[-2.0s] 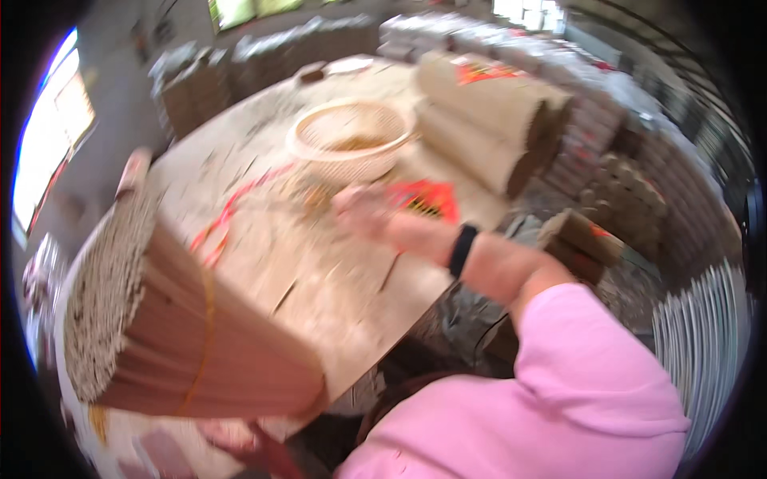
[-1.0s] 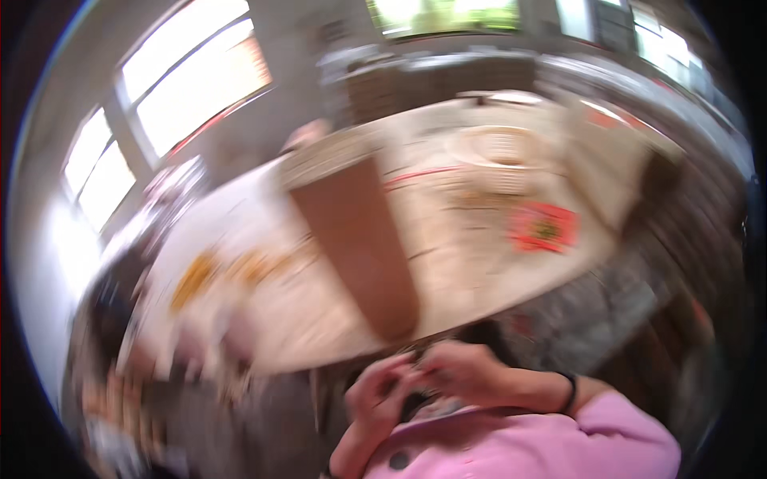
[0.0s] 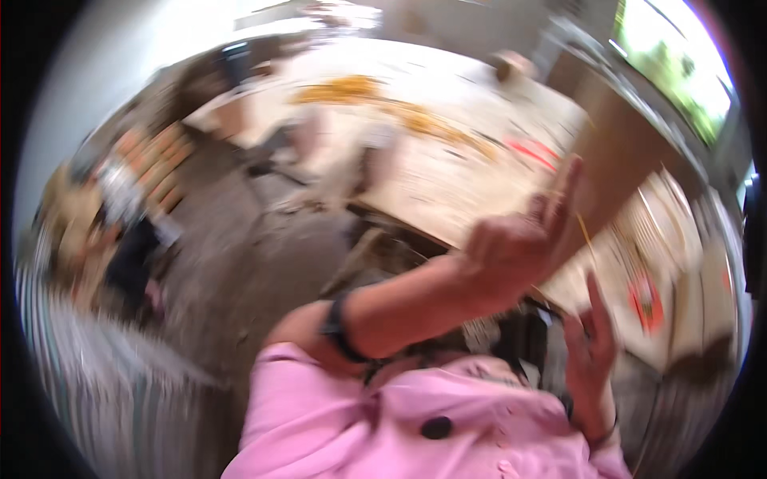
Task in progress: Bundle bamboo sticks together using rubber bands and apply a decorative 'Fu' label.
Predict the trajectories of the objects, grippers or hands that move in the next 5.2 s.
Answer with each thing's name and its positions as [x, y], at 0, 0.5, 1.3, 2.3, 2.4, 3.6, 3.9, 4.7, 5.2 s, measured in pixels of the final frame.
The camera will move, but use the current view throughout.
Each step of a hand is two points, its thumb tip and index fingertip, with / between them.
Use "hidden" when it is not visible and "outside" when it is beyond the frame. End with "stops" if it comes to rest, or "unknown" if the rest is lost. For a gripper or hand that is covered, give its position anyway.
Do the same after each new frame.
bundle of bamboo sticks: [596, 168] [596, 168] [596, 168] [589, 217] [592, 219] [578, 242] [576, 245] [573, 253] [568, 253]
yellow rubber band: [585, 232] [612, 179] [639, 94] [582, 229] [582, 229] [599, 198] [598, 208] [594, 222] [591, 211]
left hand: [544, 244]/[567, 167] [586, 309]/[626, 273] [603, 145]/[593, 67] [574, 172]/[563, 127] [575, 157]/[563, 111] [568, 201]/[565, 217] [568, 196]/[553, 208] [560, 197]/[545, 205] [556, 188]/[563, 218]
right hand: [569, 322]/[589, 278] [702, 314]/[734, 239] [709, 125]/[660, 128] [641, 243]/[632, 212] [650, 247]/[642, 217] [628, 238]/[602, 231] [642, 244]/[604, 231] [638, 233]/[604, 230] [643, 239]/[603, 228]

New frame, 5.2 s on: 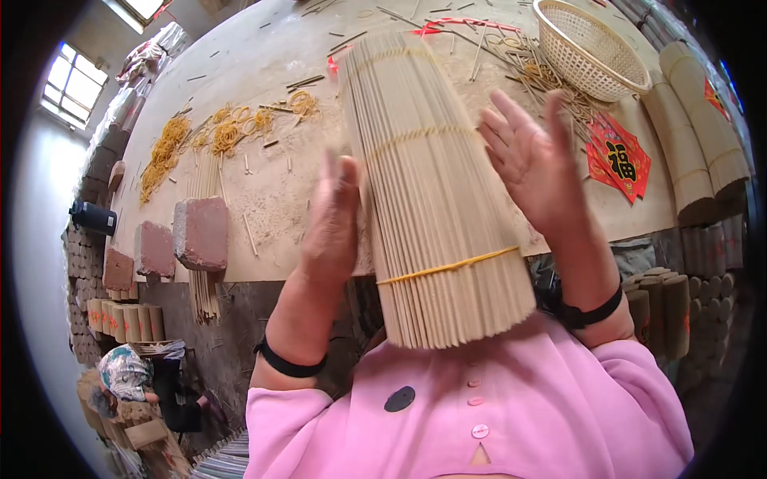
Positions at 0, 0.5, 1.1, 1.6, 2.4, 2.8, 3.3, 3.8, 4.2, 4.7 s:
bundle of bamboo sticks: [431, 198] [433, 195] [401, 206] [462, 127] [445, 88] [428, 100] [424, 202] [410, 193] [414, 193] [450, 215]
yellow rubber band: [419, 132] [414, 118] [391, 138] hidden hidden [440, 167] [419, 110] [396, 131] [398, 133] [421, 121]
left hand: [338, 150]/[400, 148] [333, 148]/[397, 141] [321, 166]/[381, 161] [261, 175]/[344, 38] [436, 275]/[333, 24] [434, 186]/[338, 27] [356, 124]/[394, 116] [276, 187]/[289, 166] [277, 190]/[289, 166] [253, 203]/[263, 157]
right hand: [544, 106]/[475, 109] [540, 91]/[455, 99] [505, 113]/[455, 117] [625, 142]/[528, 28] [513, 242]/[506, 34] [478, 163]/[478, 29] [485, 86]/[446, 104] [641, 344]/[656, 283] [616, 192]/[623, 182] [652, 181]/[648, 174]

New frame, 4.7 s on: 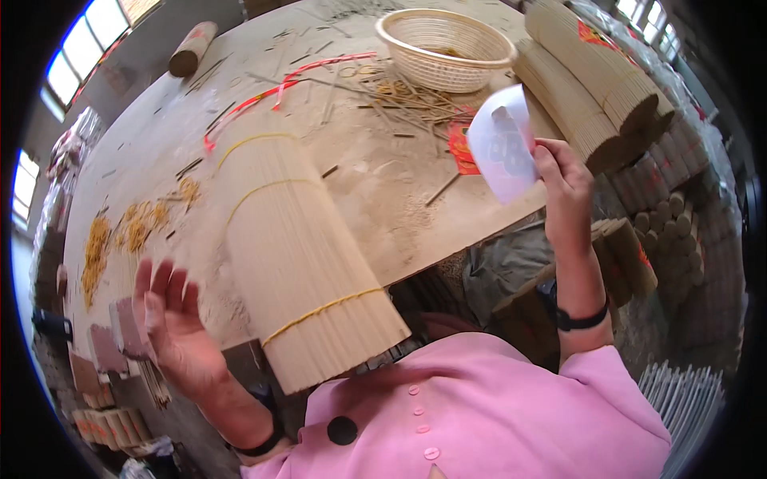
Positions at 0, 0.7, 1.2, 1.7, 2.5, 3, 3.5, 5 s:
bundle of bamboo sticks: [302, 257] [302, 257] [302, 257] [302, 257] [302, 257] [241, 215] [231, 169] [625, 288]
yellow rubber band: [271, 183] [269, 185] [267, 187] [304, 176] [273, 195] [274, 193] hidden hidden
red diamond-shaped Fu label: [503, 144] [374, 226] [319, 236] [314, 200] [288, 213] [276, 193] [289, 264] [637, 305]
left hand: [149, 296]/[154, 252] [282, 254]/[254, 150] [255, 198]/[247, 194] [251, 214]/[248, 212] [235, 263]/[262, 234] [208, 265]/[172, 125] [202, 267]/[207, 217] [421, 272]/[396, 204]
right hand: [534, 153]/[529, 148] [473, 223]/[453, 144] [346, 223]/[334, 162] [287, 259]/[285, 187] [359, 201]/[359, 184] [315, 171]/[278, 90] [295, 266]/[299, 112] [634, 313]/[626, 293]

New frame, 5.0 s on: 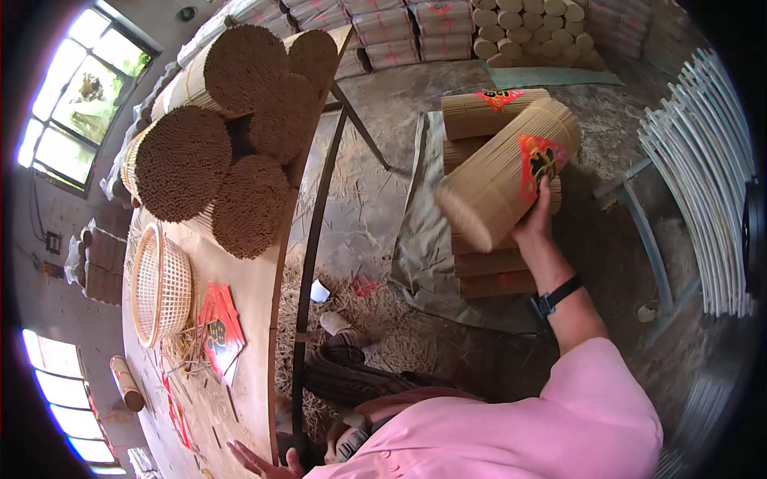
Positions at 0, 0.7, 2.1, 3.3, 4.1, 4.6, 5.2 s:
bundle of bamboo sticks: [507, 171] [503, 151] hidden hidden hidden hidden hidden
red diamond-shaped Fu label: [542, 163] [504, 142] hidden hidden hidden hidden hidden
left hand: [291, 446]/[234, 443] [286, 456]/[230, 455] outside unknown
right hand: [548, 176]/[519, 166] [452, 271]/[452, 272] [353, 430]/[354, 425] outside unknown

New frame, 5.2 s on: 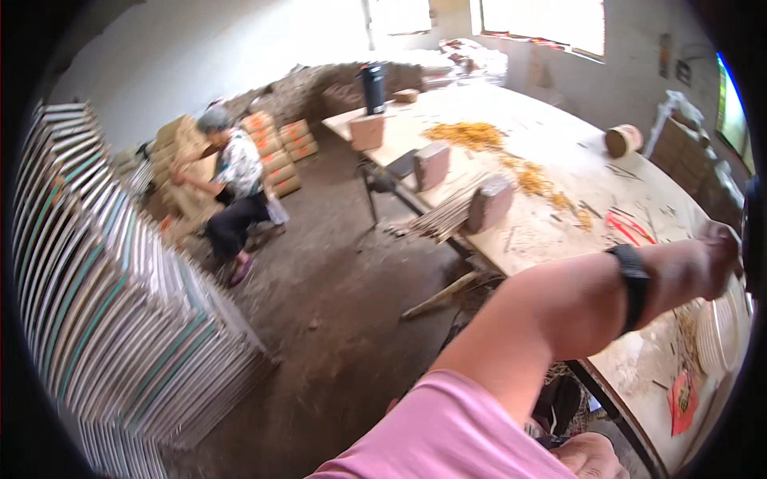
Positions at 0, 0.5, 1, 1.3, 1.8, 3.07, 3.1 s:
left hand: [719, 282]/[722, 271] [633, 223]/[630, 217] [427, 351]/[420, 339] [382, 344]/[372, 334] [391, 346]/[385, 338] [315, 405]/[292, 398] [315, 403]/[293, 395]
right hand: [658, 466]/outside [568, 368]/[560, 320] [560, 355]/[587, 300] [565, 353]/[592, 306] [569, 338]/[593, 294] [487, 372]/[484, 339] [479, 374]/[478, 341]

